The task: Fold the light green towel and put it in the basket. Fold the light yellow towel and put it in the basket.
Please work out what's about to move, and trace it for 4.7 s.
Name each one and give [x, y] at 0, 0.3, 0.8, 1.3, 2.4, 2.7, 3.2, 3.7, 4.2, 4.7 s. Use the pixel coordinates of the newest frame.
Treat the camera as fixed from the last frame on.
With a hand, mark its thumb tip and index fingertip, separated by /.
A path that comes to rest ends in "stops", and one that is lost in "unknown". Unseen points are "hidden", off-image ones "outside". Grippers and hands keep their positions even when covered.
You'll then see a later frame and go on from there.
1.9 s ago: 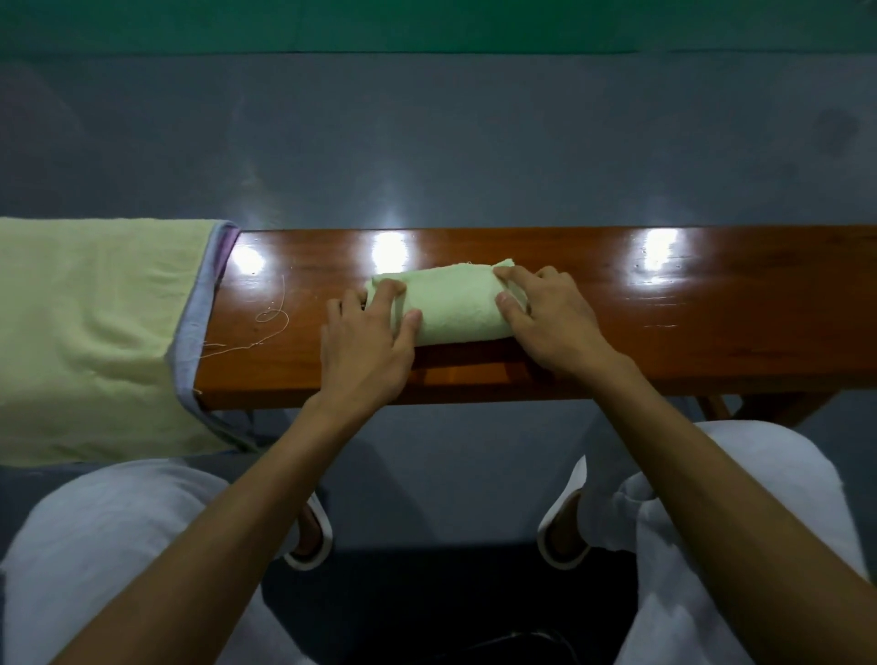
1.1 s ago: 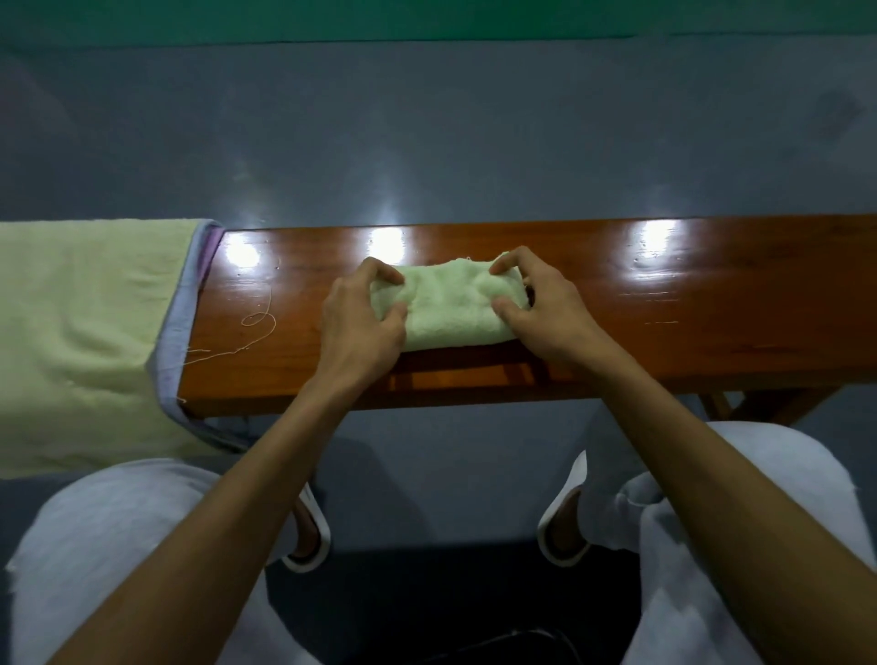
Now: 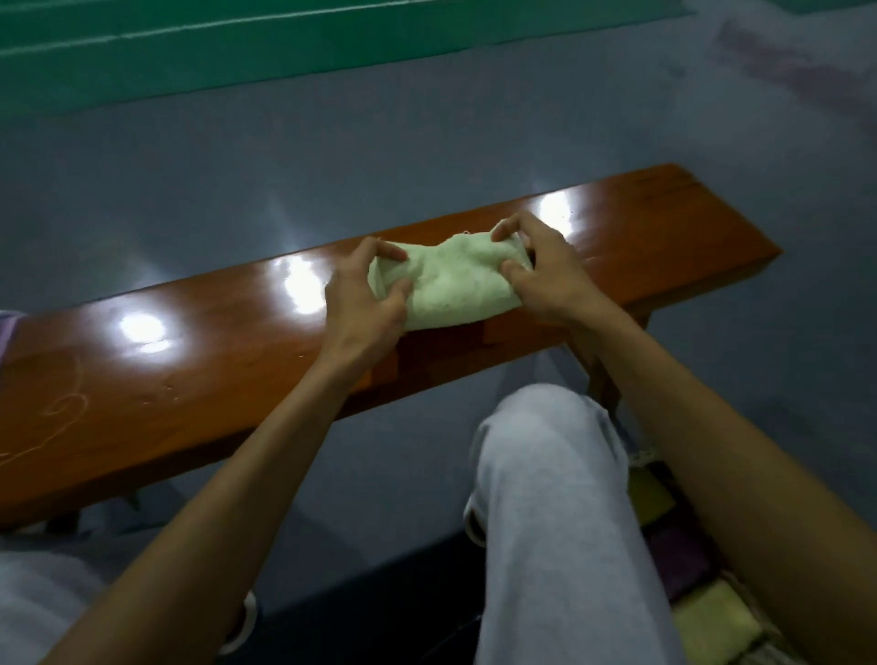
light green towel: [452, 281] [552, 285] [680, 333] [721, 457] [674, 556] [667, 548] [664, 548] [677, 563] stops
left hand: [406, 276]/[404, 256] [506, 281]/[504, 258] [629, 335]/[630, 311] [683, 469]/[682, 450] [669, 584]/[651, 569] [683, 633]/[664, 572] [691, 634]/[664, 576] [685, 536]/[669, 503] [661, 390]/[655, 357] [457, 299]/[448, 261]
right hand: [507, 262]/[496, 239] [606, 272]/[596, 247] [735, 323]/[722, 297] [767, 460]/[750, 432] [705, 567]/[695, 535] [696, 554]/[693, 540] [685, 565]/[693, 561] [696, 527]/[705, 501] [687, 391]/[695, 367] [492, 292]/[499, 256]

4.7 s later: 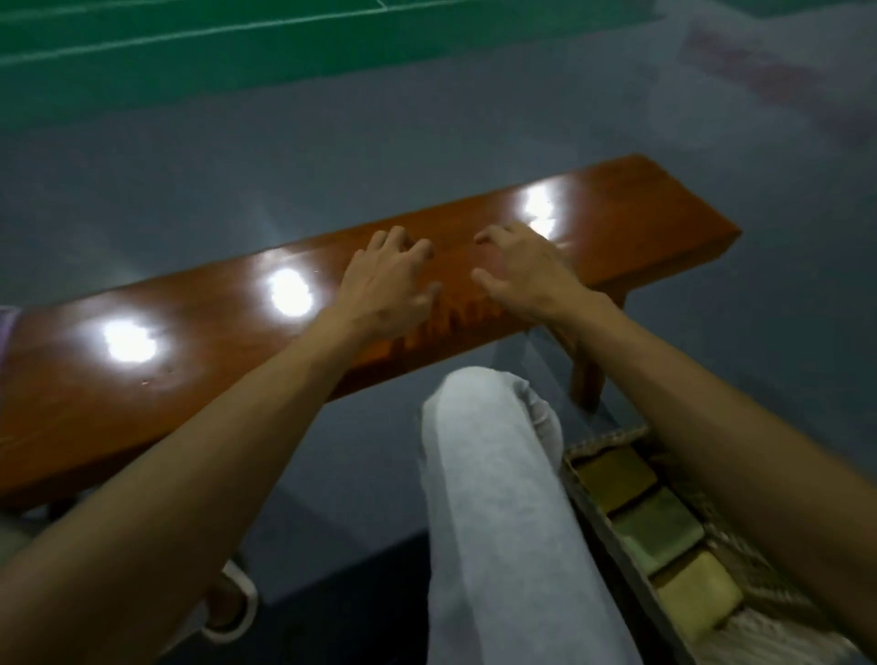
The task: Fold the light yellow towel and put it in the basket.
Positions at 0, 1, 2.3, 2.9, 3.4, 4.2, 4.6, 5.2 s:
light yellow towel: hidden outside [155, 361] [263, 338] [273, 337] [267, 340] stops
left hand: [440, 280]/[431, 246] outside [86, 323]/[86, 333] [189, 369]/[193, 379] [157, 336]/[146, 321] [125, 354]/[107, 371] [123, 346]/[100, 334] [113, 357]/[105, 336]
right hand: [472, 272]/[478, 240] outside [295, 274]/[306, 269] [362, 282]/[373, 274] [353, 279]/[360, 249] [357, 264]/[367, 262] [360, 280]/[356, 235] [362, 279]/[356, 247]

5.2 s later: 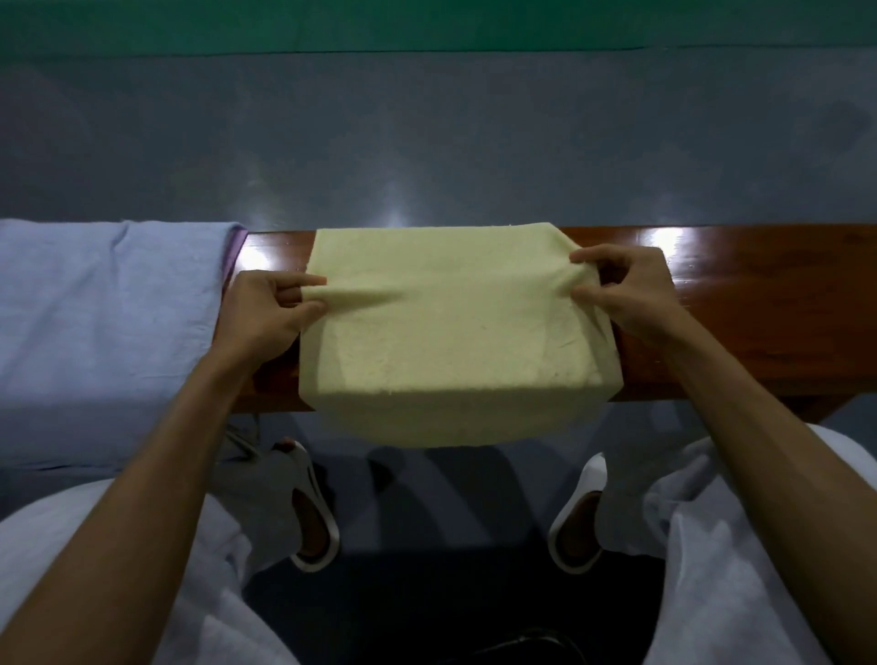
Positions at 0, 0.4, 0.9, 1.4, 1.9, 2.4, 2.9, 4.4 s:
light yellow towel: [456, 324] [458, 315] [474, 309] [473, 151] [472, 284] [468, 336] [463, 320] [469, 320]
left hand: [325, 301]/[321, 278] [314, 283]/[310, 272] [319, 262]/[334, 258] [297, 159]/[298, 147] [321, 319]/[335, 328] [330, 421]/[339, 424] [425, 309]/[399, 263] [350, 296]/[322, 301]
right hand: [572, 291]/[574, 254] [591, 270]/[596, 257] [615, 241]/[625, 235] [664, 162]/[681, 147] [617, 328]/[621, 328] [634, 429]/[646, 419] [489, 304]/[499, 302] [587, 284]/[607, 292]

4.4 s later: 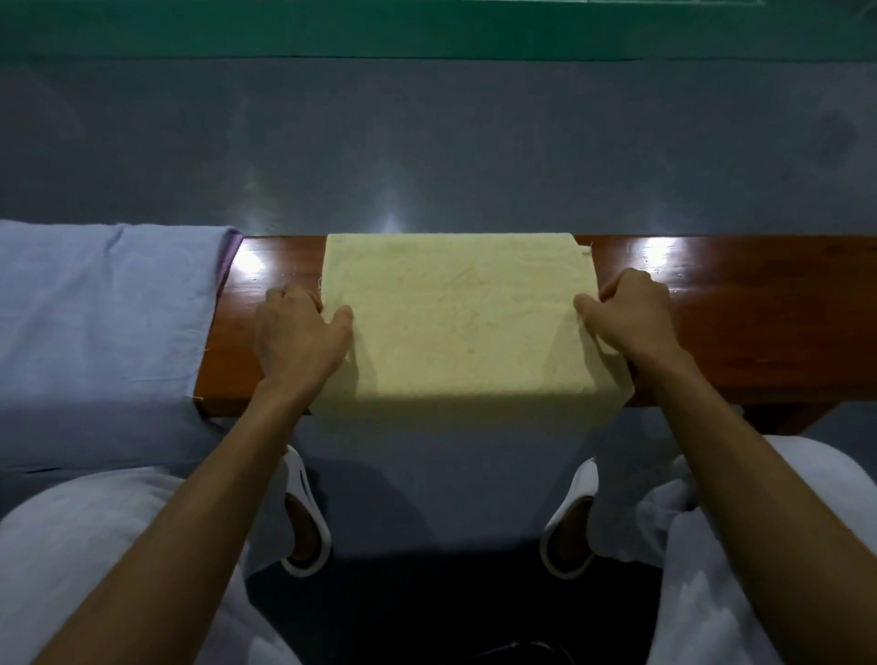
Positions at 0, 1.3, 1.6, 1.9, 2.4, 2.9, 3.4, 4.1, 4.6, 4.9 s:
light yellow towel: [463, 326] [468, 325] [467, 323] [470, 320] [477, 319] [465, 195] [459, 312] stops
left hand: [345, 302]/[317, 306] [348, 308]/[344, 282] [339, 296]/[330, 280] [335, 285]/[326, 276] [316, 241]/[314, 241] [294, 208]/[291, 191] [334, 351]/[334, 355] [453, 305]/[436, 262] [391, 298]/[346, 254] [389, 302]/[343, 257]
right hand: [579, 292]/[599, 300] [587, 305]/[592, 275] [591, 291]/[597, 271] [599, 277]/[605, 264] [632, 226]/[646, 217] [648, 191]/[660, 174] [622, 369]/[611, 362] [466, 305]/[466, 262] [528, 289]/[552, 251] [528, 291]/[553, 252]

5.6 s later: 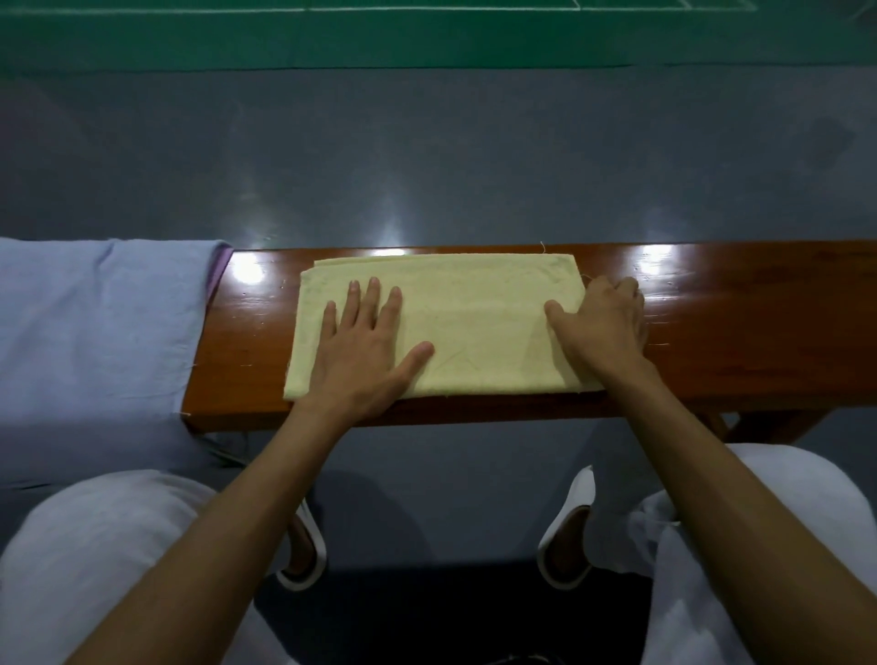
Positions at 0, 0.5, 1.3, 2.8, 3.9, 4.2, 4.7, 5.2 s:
light yellow towel: [449, 325] [510, 331] [436, 331] [437, 331] [439, 337] [436, 342] [440, 318] [431, 322]
left hand: [429, 342]/[394, 284] [448, 307]/[440, 284] [396, 315]/[388, 296] [413, 313]/[374, 272] [385, 424]/[384, 358] [376, 402]/[382, 369] [364, 297]/[381, 291] [376, 301]/[368, 300]
right hand: [549, 300]/[590, 291] [617, 272]/[624, 272] [458, 282]/[461, 263] [463, 307]/[487, 263] [506, 419]/[493, 352] [510, 394]/[497, 366] [496, 273]/[491, 284] [476, 259]/[490, 287]

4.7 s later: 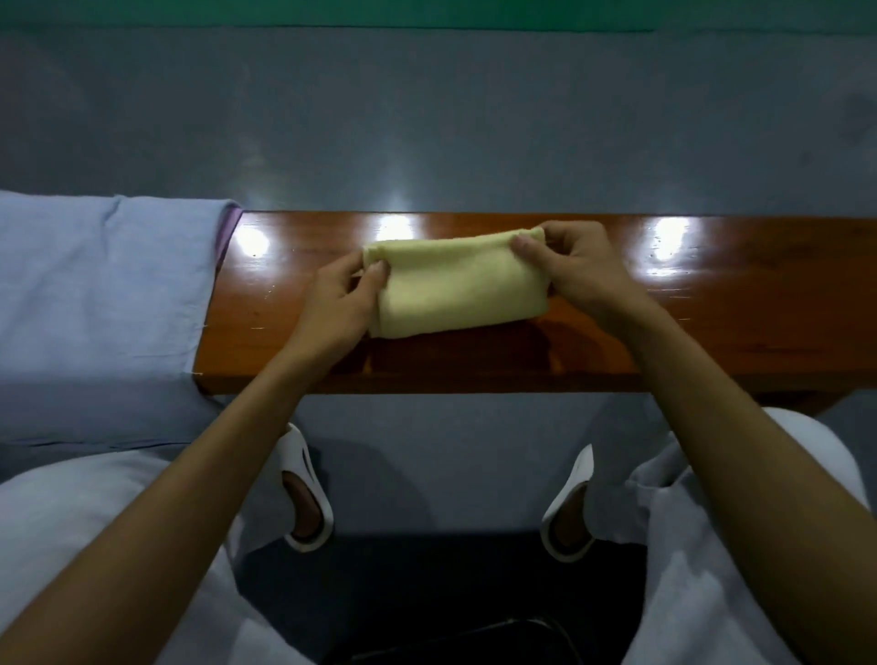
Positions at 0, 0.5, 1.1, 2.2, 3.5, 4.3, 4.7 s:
light yellow towel: [456, 284] [446, 288] [454, 273] [451, 286] [563, 292] [851, 411] outside
left hand: [379, 259]/[396, 254] [391, 265]/[382, 264] [453, 293]/[441, 248] [396, 285]/[387, 267] [503, 288]/[515, 263] [782, 394]/[802, 369] [839, 507]/[854, 486]
right hand: [517, 237]/[511, 250] [495, 223]/[507, 254] [467, 271]/[470, 246] [517, 272]/[510, 251] [628, 292]/[623, 260] outside outside

